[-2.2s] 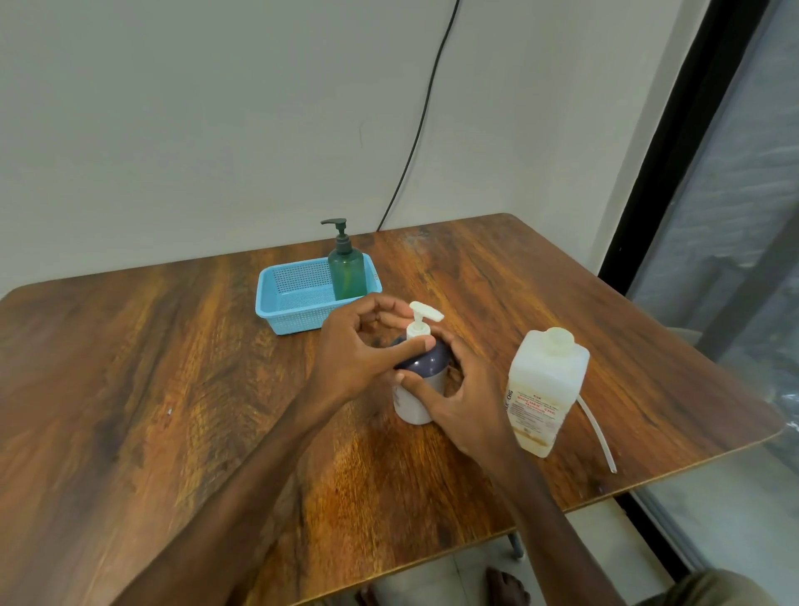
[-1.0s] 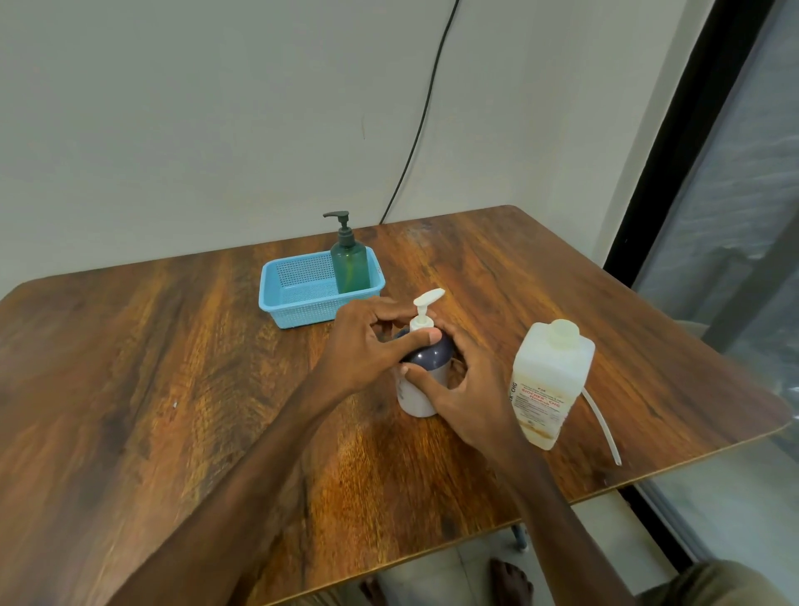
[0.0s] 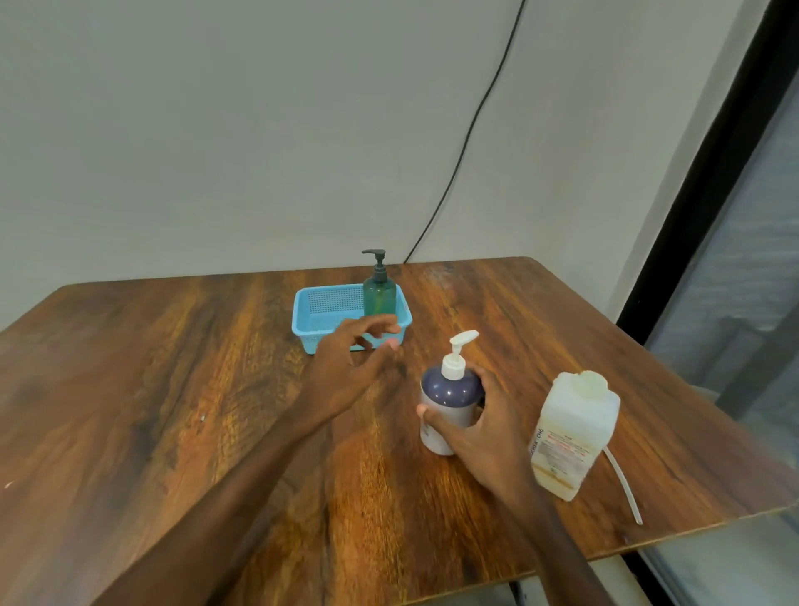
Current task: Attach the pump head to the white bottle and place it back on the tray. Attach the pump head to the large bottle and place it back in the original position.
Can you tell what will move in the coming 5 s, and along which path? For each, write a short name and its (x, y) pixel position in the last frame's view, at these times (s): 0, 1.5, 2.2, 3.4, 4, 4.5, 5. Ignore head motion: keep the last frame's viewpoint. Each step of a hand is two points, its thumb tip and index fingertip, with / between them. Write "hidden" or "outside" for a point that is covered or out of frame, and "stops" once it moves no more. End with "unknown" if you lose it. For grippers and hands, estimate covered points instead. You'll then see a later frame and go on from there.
white bottle with purple top: (448, 410) (331, 302) stops
small white pump head: (457, 352) (333, 262) stops
large translucent square bottle: (573, 435) (573, 435) (573, 435) (573, 435) (516, 390) (503, 371) (505, 360)
white pump head with long tube: (618, 472) (618, 472) (618, 472) (618, 472) (618, 472) (561, 358) (573, 195)
left hand: (396, 341)/(398, 320) (335, 341)/(299, 314) (335, 339)/(295, 311) (593, 445)/(552, 344) (540, 399)/(519, 346) (527, 380)/(497, 318) (523, 376)/(494, 323)
right hand: (421, 414)/(460, 361) (310, 304)/(339, 284) (309, 311)/(339, 293) (564, 307)/(560, 296) (586, 380)/(587, 372) (548, 362)/(543, 353) (561, 220)/(557, 191)

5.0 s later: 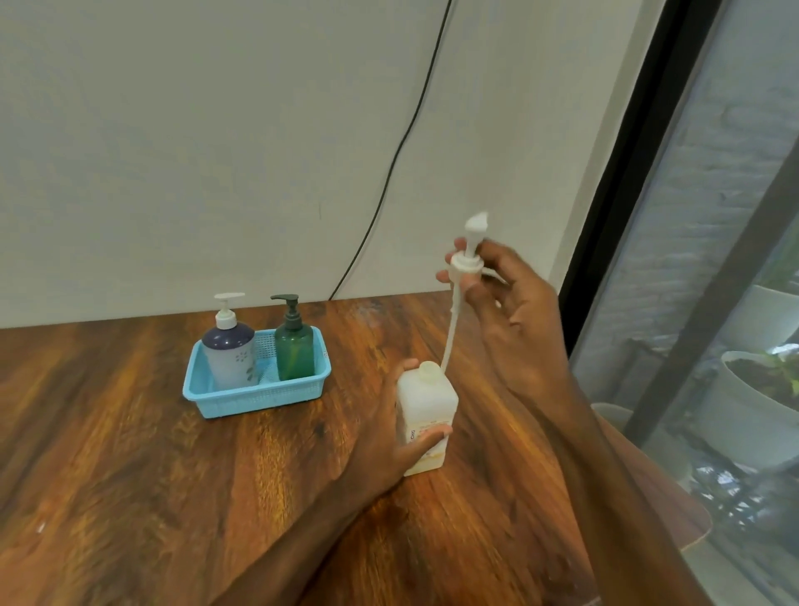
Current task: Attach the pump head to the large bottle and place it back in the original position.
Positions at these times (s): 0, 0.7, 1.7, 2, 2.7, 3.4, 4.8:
large translucent square bottle: (426, 416) (423, 419) (431, 426) (431, 430) (450, 436) stops
white pump head with long tube: (466, 266) (425, 354) (441, 352) (433, 356) (448, 367) stops
left hand: (444, 433)/(413, 376) (453, 426)/(417, 359) (461, 367)/(448, 343) (450, 373)/(432, 350) (465, 385)/(460, 366) (486, 387)/(469, 363) (462, 397)/(462, 360)
right hand: (466, 277)/(462, 245) (421, 363)/(417, 347) (407, 397)/(442, 347) (407, 408)/(441, 367) (426, 419)/(443, 378) (431, 421)/(451, 385) (432, 426)/(449, 388)

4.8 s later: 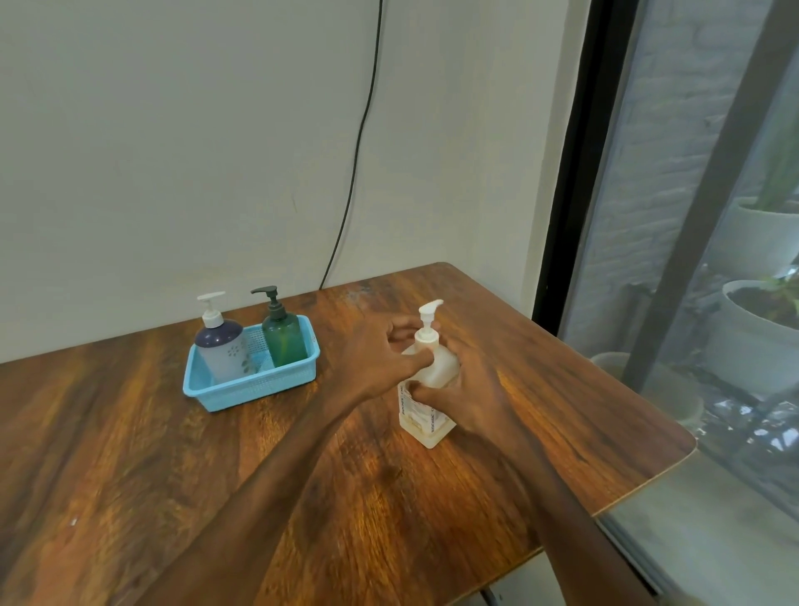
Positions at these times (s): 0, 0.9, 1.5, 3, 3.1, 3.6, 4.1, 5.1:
large translucent square bottle: (428, 394) (430, 392) (429, 392) (427, 394) (428, 394) (419, 399) (435, 359) (446, 263)
white pump head with long tube: (427, 330) (429, 330) (428, 330) (428, 332) (428, 332) (417, 334) (438, 302) (449, 225)
left hand: (432, 356)/(432, 322) (428, 351)/(422, 321) (433, 347)/(427, 319) (434, 352)/(436, 336) (434, 351)/(435, 336) (441, 346)/(417, 341) (392, 307)/(391, 318) (416, 347)/(406, 319)
right hand: (409, 388)/(424, 351) (408, 387)/(426, 339) (409, 384)/(426, 343) (414, 391)/(424, 352) (413, 391)/(424, 352) (414, 408)/(438, 356) (421, 379)/(452, 344) (436, 275)/(460, 260)

